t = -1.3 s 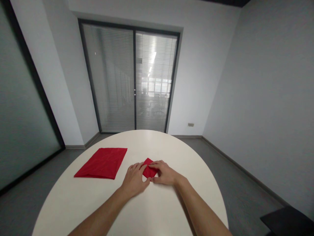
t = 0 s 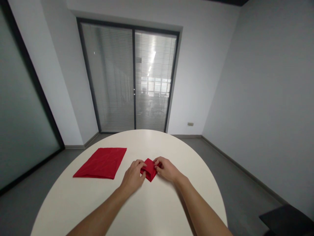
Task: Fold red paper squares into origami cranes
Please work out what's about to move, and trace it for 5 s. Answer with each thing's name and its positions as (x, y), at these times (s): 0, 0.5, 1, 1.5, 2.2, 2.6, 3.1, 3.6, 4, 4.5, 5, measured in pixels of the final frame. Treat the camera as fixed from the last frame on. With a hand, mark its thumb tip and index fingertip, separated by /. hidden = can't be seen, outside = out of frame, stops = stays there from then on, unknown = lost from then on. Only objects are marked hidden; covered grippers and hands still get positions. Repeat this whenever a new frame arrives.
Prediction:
partly folded red origami paper: (149, 170) (150, 172) (150, 172) (150, 173) (148, 174) (148, 172) (147, 168) (145, 168) (148, 165) (148, 163) (150, 163)
left hand: (143, 172)/(147, 167) (143, 165)/(143, 166) (143, 164)/(142, 166) (142, 164)/(144, 161) (140, 166)/(140, 158) (145, 173)/(148, 165) (143, 171)/(143, 163) (141, 170)/(142, 163) (140, 169)/(144, 165) (141, 163)/(142, 163) (134, 157)/(135, 154)
right hand: (157, 168)/(156, 167) (155, 164)/(154, 164) (154, 163)/(155, 162) (153, 162)/(154, 162) (148, 177)/(146, 166) (151, 174)/(145, 169) (148, 185)/(146, 164) (150, 173)/(143, 172) (153, 163)/(152, 169) (154, 161)/(153, 164) (154, 158)/(153, 164)

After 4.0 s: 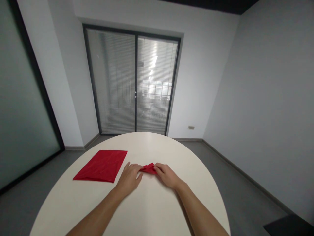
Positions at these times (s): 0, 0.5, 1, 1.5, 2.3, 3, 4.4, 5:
left hand: (140, 173)/(145, 169) (142, 167)/(142, 167) (134, 160)/(135, 157) (147, 177)/(150, 173) (146, 186)/(151, 172) (146, 174)/(147, 176) (147, 176)/(148, 173) (148, 180)/(149, 172)
right hand: (154, 167)/(153, 173) (154, 165)/(153, 168) (155, 161)/(154, 168) (158, 168)/(157, 163) (153, 180)/(149, 175) (154, 176)/(154, 176) (156, 176)/(151, 174) (165, 172)/(155, 167)

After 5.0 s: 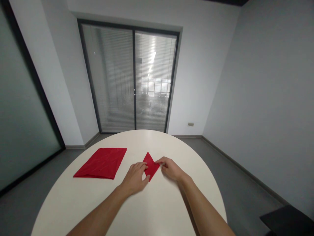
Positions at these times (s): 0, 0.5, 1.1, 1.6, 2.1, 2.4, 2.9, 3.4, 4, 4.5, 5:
left hand: (148, 176)/(149, 168) (147, 178)/(151, 170) (144, 181)/(152, 170) (147, 181)/(154, 172) (148, 178)/(151, 184) (146, 173)/(149, 172) (146, 174)/(151, 165) (143, 172)/(148, 170) (140, 166)/(142, 166) stops
right hand: (165, 168)/(155, 163) (157, 170)/(155, 170) (155, 167)/(156, 168) (153, 167)/(153, 165) (153, 170)/(152, 165) (152, 178)/(150, 168) (151, 170)/(149, 167) (156, 172)/(150, 169) (156, 170)/(155, 167) (154, 164)/(155, 163) (150, 164)/(151, 158)

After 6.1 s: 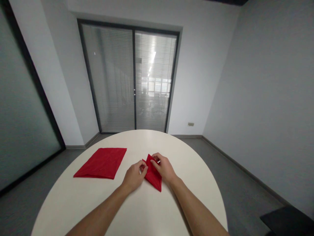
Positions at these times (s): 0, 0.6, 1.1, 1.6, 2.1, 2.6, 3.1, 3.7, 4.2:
partly folded red origami paper: (152, 173) (150, 173) (149, 174) (147, 171) (148, 166) stops
left hand: (146, 166)/(146, 169) (144, 168)/(145, 164) (143, 171)/(149, 161) (143, 170)/(145, 164) (143, 171)/(144, 164) (145, 170)/(146, 168) (143, 169)/(147, 164) (145, 172)/(148, 168) (145, 170)/(146, 168)
right hand: (152, 161)/(151, 159) (155, 166)/(152, 166) (153, 173)/(149, 170) (146, 180)/(144, 172) (155, 169)/(150, 165) (154, 170)/(153, 171) (156, 169)/(150, 169) (153, 172)/(150, 173) (155, 173)/(154, 177)

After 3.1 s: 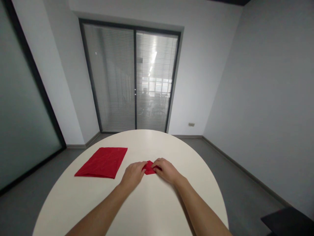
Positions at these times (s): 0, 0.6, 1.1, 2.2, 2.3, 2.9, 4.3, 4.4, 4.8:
left hand: (144, 169)/(148, 164) (146, 172)/(149, 168) (146, 170)/(147, 168) (149, 174)/(149, 163) (149, 174)/(150, 164) (149, 175)/(151, 168) (146, 170)/(149, 167) (146, 170)/(149, 167) (145, 168)/(148, 169)
right hand: (157, 169)/(151, 169) (154, 172)/(150, 173) (156, 173)/(155, 177) (155, 171)/(150, 169) (155, 171)/(149, 170) (155, 179)/(150, 176) (156, 171)/(153, 169) (157, 170)/(153, 169) (157, 169)/(155, 171)

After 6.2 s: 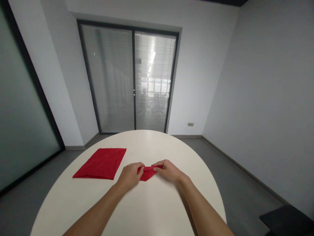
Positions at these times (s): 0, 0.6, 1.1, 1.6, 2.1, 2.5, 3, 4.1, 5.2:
left hand: (142, 167)/(144, 169) (149, 177)/(152, 168) (146, 172)/(150, 170) (143, 171)/(151, 170) (145, 176)/(144, 166) (146, 176)/(149, 167) (143, 171)/(147, 172) (145, 167)/(146, 170) (143, 166)/(145, 167)
right hand: (155, 169)/(150, 169) (156, 169)/(153, 168) (155, 170)/(154, 173) (156, 170)/(148, 170) (154, 170)/(151, 174) (154, 173)/(153, 176) (153, 172)/(151, 175) (153, 167)/(150, 168) (151, 166)/(150, 162)

